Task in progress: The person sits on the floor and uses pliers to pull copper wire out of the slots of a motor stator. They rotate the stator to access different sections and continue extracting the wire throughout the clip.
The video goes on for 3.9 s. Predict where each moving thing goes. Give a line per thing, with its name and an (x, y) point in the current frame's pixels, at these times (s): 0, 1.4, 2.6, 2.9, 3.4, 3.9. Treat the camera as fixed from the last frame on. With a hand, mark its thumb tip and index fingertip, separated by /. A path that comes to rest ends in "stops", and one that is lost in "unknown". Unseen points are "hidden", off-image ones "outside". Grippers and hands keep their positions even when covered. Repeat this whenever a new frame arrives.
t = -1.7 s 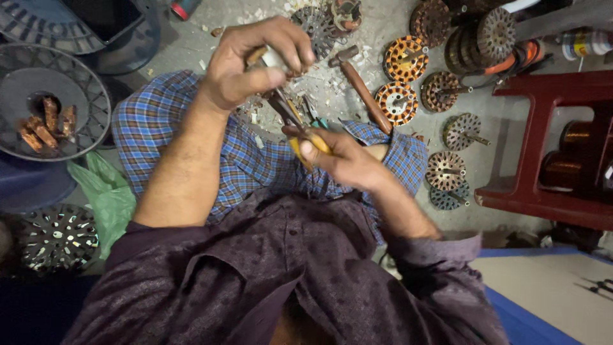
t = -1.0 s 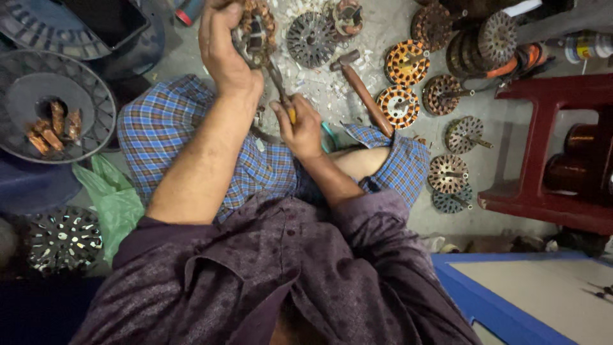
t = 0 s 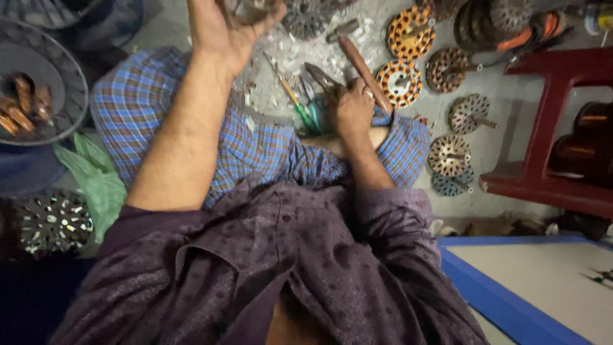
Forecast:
ring-shaped motor stator with copper windings: (251, 8) (270, 5) outside (275, 12) (275, 22) (289, 17)
teal-handled needle-nose pliers: (312, 103) (276, 105) (287, 107) (300, 91) (289, 105) (322, 98)
right hand: (326, 96)/(338, 89) (292, 109)/(267, 127) (293, 126)/(270, 135) (301, 104)/(283, 114) (303, 109)/(290, 146) (314, 113)/(301, 114)

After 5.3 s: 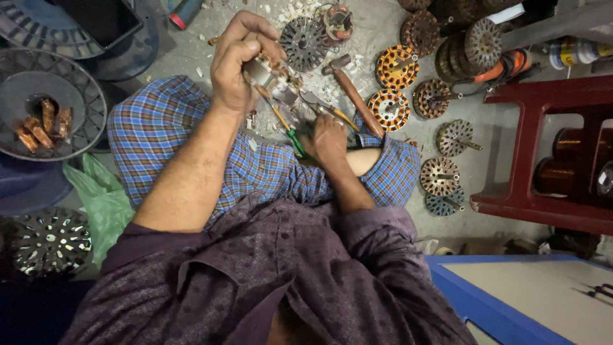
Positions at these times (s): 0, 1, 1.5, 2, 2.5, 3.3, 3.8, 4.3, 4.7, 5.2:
ring-shaped motor stator with copper windings: (268, 71) (290, 71) (278, 68) (285, 75) (287, 89) (278, 72) (287, 71) (287, 65) (288, 69) (288, 70)
teal-handled needle-nose pliers: (303, 121) (311, 105) (318, 126) (300, 133) (296, 142) (287, 140) (289, 135) (301, 130) (307, 138) (308, 128)
left hand: (252, 46)/(270, 34) (274, 44)/(285, 22) (258, 36)/(281, 33) (259, 47)/(286, 43) (261, 55)/(298, 60) (243, 38)/(277, 39) (285, 53)/(288, 39) (268, 49)/(282, 26) (266, 33)/(291, 35) (279, 37)/(281, 38)
right hand: (310, 128)/(316, 119) (298, 107)/(315, 101) (310, 138)/(305, 144) (315, 143)/(296, 155) (320, 158)/(302, 187) (311, 151)/(285, 172) (305, 145)/(298, 170) (310, 144)/(295, 166) (318, 157)/(291, 162) (303, 137)/(320, 124)

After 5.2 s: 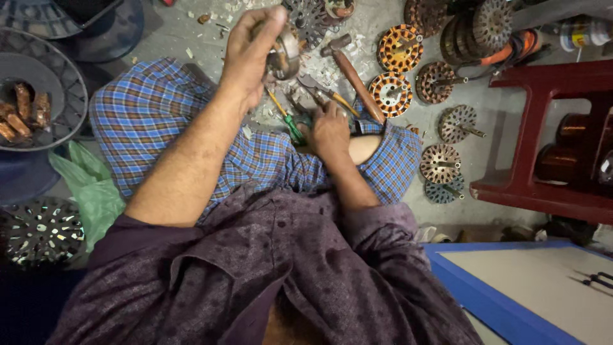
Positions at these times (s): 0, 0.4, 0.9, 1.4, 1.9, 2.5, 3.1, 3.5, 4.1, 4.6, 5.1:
ring-shaped motor stator with copper windings: (284, 53) (279, 50) (270, 43) (277, 60) (287, 54) (287, 45) (280, 33) (275, 50) (274, 81) (271, 66) (266, 68)
screwdriver with green handle and yellow shaft: (286, 117) (279, 112) (329, 110) (333, 112) (351, 120) (358, 124) (338, 121) (342, 133) (348, 142) (346, 139) (339, 138)
left hand: (275, 16)/(276, 18) (273, 17)/(276, 21) (274, 17)/(269, 13) (287, 35)/(285, 32) (289, 82)/(304, 14) (309, 77)/(302, 26) (307, 53)/(286, 10) (293, 80)/(284, 35) (289, 42)/(268, 64) (275, 17)/(269, 45) (258, 13)/(261, 40)
right hand: (298, 124)/(316, 111) (285, 119)/(287, 111) (346, 127)/(351, 113) (351, 125)/(353, 107) (351, 132)/(353, 118) (356, 132)/(350, 120) (324, 129)/(316, 105) (334, 141)/(318, 116) (343, 143)/(321, 125) (345, 143)/(324, 128) (337, 141)/(319, 124)

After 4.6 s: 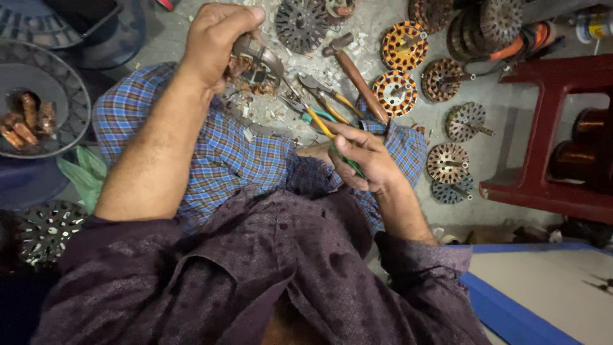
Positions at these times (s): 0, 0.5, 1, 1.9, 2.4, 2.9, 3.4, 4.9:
ring-shaped motor stator with copper windings: (257, 65) (251, 68) (225, 49) (192, 41) (228, 56) (234, 56) (269, 66) (254, 73)
screwdriver with green handle and yellow shaft: (328, 132) (315, 133) (286, 119) (239, 94) (306, 81) (296, 135) (296, 141) (296, 141)
wooden-handled hammer: (358, 80) (358, 80) (358, 80) (358, 80) (358, 80) (358, 80) (358, 80) (282, 66)
left hand: (256, 15)/(253, 44) (239, 13)/(245, 40) outside/(206, 14) outside/(166, 13) (218, 7)/(222, 23) (209, 3)/(235, 30) (281, 70)/(279, 35) (258, 105)/(252, 58)
right hand: (338, 139)/(317, 125) (329, 137)/(312, 121) (293, 129)/(290, 111) (229, 106)/(236, 93) (310, 98)/(309, 81) (289, 138)/(300, 127) (300, 70)/(295, 78) (295, 72)/(287, 40)

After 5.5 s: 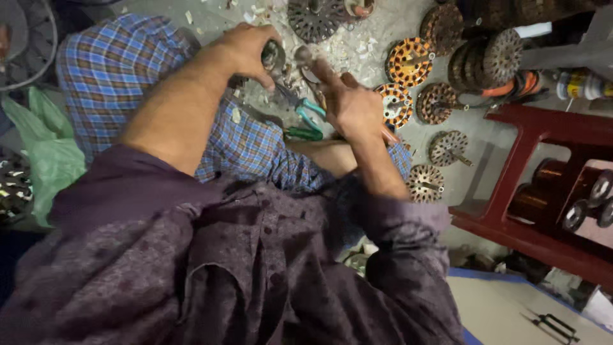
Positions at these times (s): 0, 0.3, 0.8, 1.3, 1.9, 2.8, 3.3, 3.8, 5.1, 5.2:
ring-shaped motor stator with copper windings: (272, 56) (276, 50) (315, 42) (299, 28) (289, 16) outside outside outside (303, 49) (300, 45)
teal-handled needle-nose pliers: (302, 105) (302, 105) (302, 105) (300, 108) (297, 112) (284, 92) (301, 85) (284, 54) (334, 77) (331, 81)
wooden-handled hammer: (343, 94) (354, 102) (377, 115) (393, 120) stops
left hand: (267, 85)/(275, 39) (275, 81)/(282, 33) (318, 86)/(328, 11) (300, 7)/outside outside outside outside outside (323, 31)/(319, 33) (324, 34)/(316, 30)
right hand: (323, 87)/(323, 55) (331, 93)/(337, 70) (326, 104)/(340, 84) (313, 122)/(317, 113) (309, 116)/(290, 125) (296, 100)/(264, 104) (285, 92)/(290, 103) (273, 62)/(259, 77) (317, 85)/(305, 80) (313, 90)/(305, 85)

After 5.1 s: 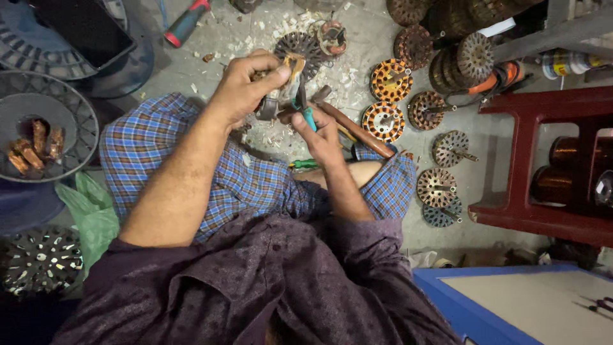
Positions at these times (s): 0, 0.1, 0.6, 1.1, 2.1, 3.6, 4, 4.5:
ring-shaped motor stator with copper windings: (274, 91) (271, 88) (276, 90) (274, 95) (283, 103) stops
teal-handled needle-nose pliers: (305, 107) (305, 111) (298, 133) stops
left hand: (286, 73)/(285, 75) (287, 75)/(282, 73) (292, 88)/(285, 77) (293, 88)/(289, 79) (302, 99)/(299, 93) (306, 108)/(302, 102) stops
right hand: (294, 117)/(286, 115) (294, 122)/(288, 119) (309, 102)/(307, 92) (306, 106)/(310, 88) (317, 99)/(318, 95) (323, 98)/(323, 95) stops

